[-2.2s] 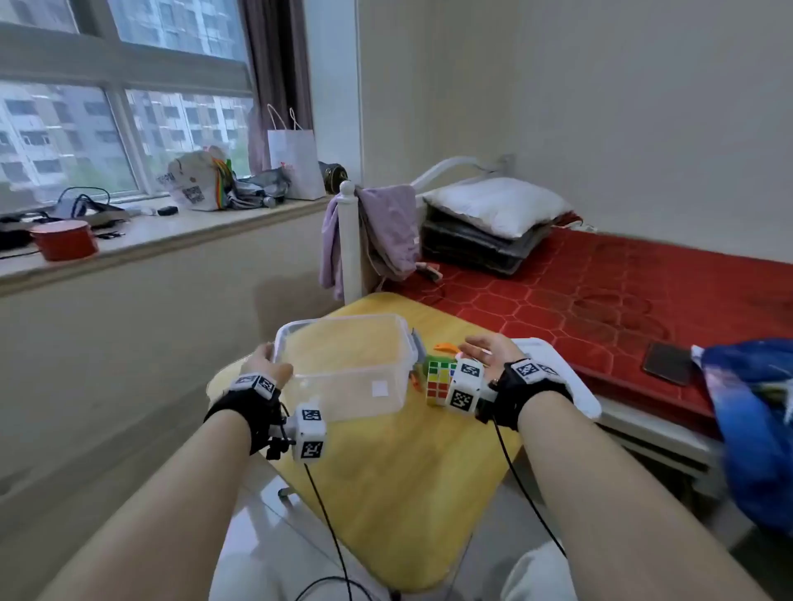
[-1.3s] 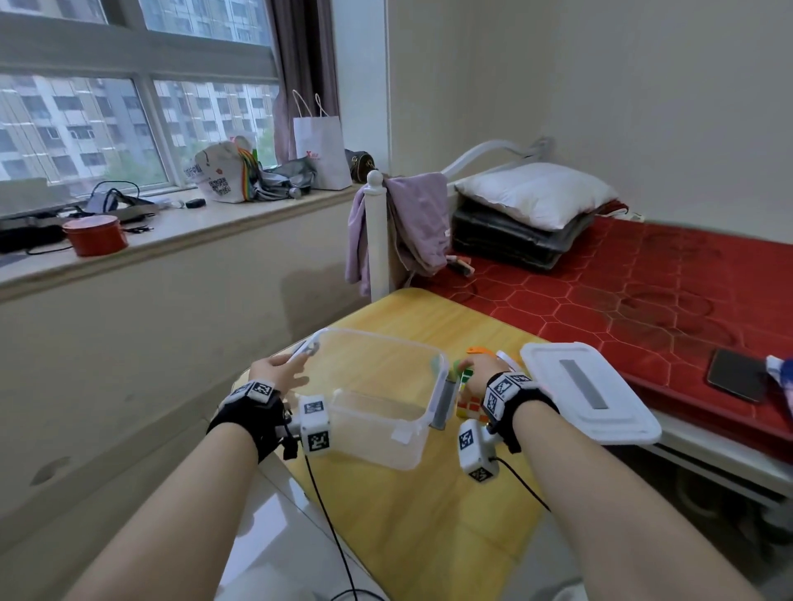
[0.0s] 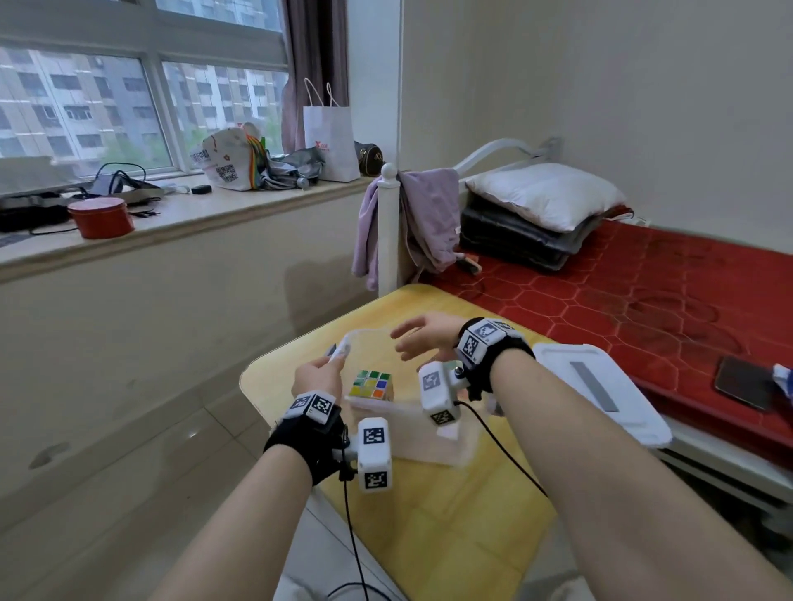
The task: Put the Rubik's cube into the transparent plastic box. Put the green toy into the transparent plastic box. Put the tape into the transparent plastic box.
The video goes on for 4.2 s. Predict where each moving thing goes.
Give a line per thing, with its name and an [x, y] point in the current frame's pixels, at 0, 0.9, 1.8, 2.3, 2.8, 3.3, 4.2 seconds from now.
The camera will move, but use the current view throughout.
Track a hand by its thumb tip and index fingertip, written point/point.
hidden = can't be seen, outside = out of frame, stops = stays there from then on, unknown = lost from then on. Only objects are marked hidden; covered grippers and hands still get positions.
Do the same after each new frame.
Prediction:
transparent plastic box: [403, 403] [385, 376] [382, 376] [384, 377] [382, 379] [388, 367] [381, 364]
green toy: hidden hidden [456, 291] [368, 362] [402, 386] stops
roll of tape: hidden hidden hidden [517, 357] [517, 357] [468, 342] [377, 314]
left hand: [347, 347]/[335, 355] [315, 340]/[323, 356] [314, 341]/[318, 359] [314, 345]/[319, 358] [316, 339]/[323, 360] [318, 338]/[321, 344] [321, 337]/[323, 339]
right hand: [400, 351]/[393, 343] [468, 384]/[465, 364] [455, 315]/[460, 299] [358, 381]/[356, 371] [377, 343]/[366, 336] [509, 357]/[509, 349] [387, 308]/[381, 300]

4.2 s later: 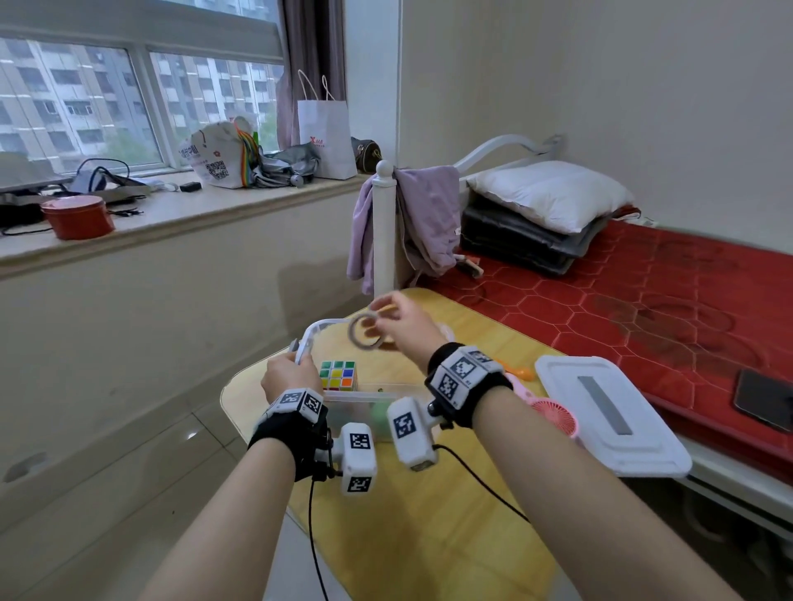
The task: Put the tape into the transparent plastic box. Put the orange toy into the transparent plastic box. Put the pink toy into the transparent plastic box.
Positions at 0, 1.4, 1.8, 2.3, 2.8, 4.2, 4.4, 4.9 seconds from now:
transparent plastic box: [372, 382] [380, 369] [381, 368] [397, 387] [403, 387] stops
roll of tape: [365, 330] [354, 410] stops
orange toy: [517, 371] [474, 352] [451, 266] [371, 428] stops
pink toy fan: [549, 411] [549, 411] [549, 411] [549, 411] [531, 406] [406, 385] [401, 386] [421, 393]
left hand: [305, 352]/[308, 353] [307, 342]/[314, 348] [309, 342]/[311, 345] [327, 357]/[331, 364] [327, 357]/[328, 359] [326, 358]/[329, 363] [325, 359]/[329, 364] [328, 352]/[329, 361]
right hand: [377, 321]/[371, 312] [485, 361]/[480, 363] [447, 273]/[449, 287] [365, 374]/[362, 372] [516, 398]/[521, 377] [403, 392]/[413, 377] [405, 393]/[413, 387] [556, 341]/[541, 339]

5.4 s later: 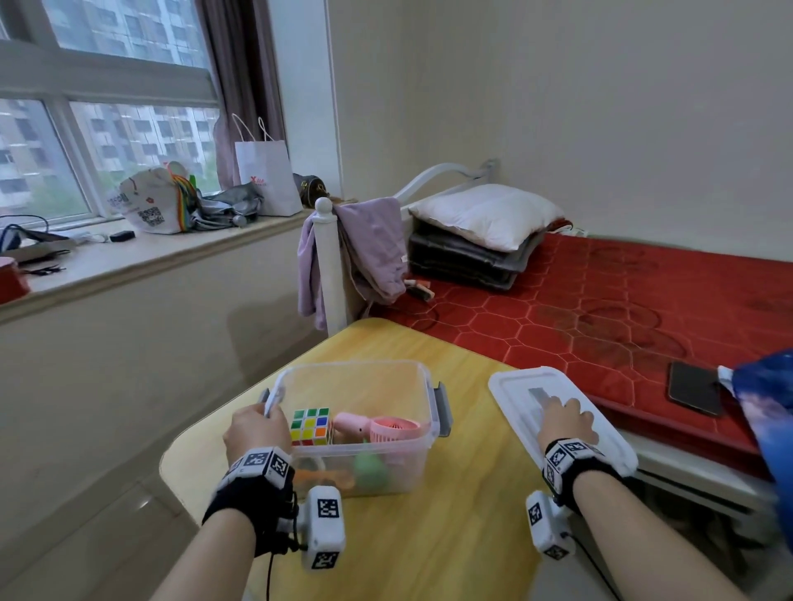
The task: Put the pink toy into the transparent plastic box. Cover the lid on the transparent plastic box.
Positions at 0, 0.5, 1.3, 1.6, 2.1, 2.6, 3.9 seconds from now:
transparent plastic box: [357, 426] [356, 425] [357, 425] [354, 447] [355, 453] [361, 454] [400, 469]
white lid with gray handle: [559, 419] [557, 418] [454, 319] [368, 366] [351, 402] [361, 401] [396, 411]
left hand: [272, 408]/[279, 411] [274, 407]/[282, 410] [275, 405]/[282, 409] [275, 398]/[283, 409] [274, 391]/[289, 415] [287, 399]/[300, 399] [332, 403]/[329, 407]
right hand: [553, 418]/[550, 403] [568, 421]/[565, 418] [467, 324]/[468, 294] [390, 372]/[365, 335] [368, 395]/[342, 378] [411, 377]/[401, 362] [467, 389]/[468, 411]

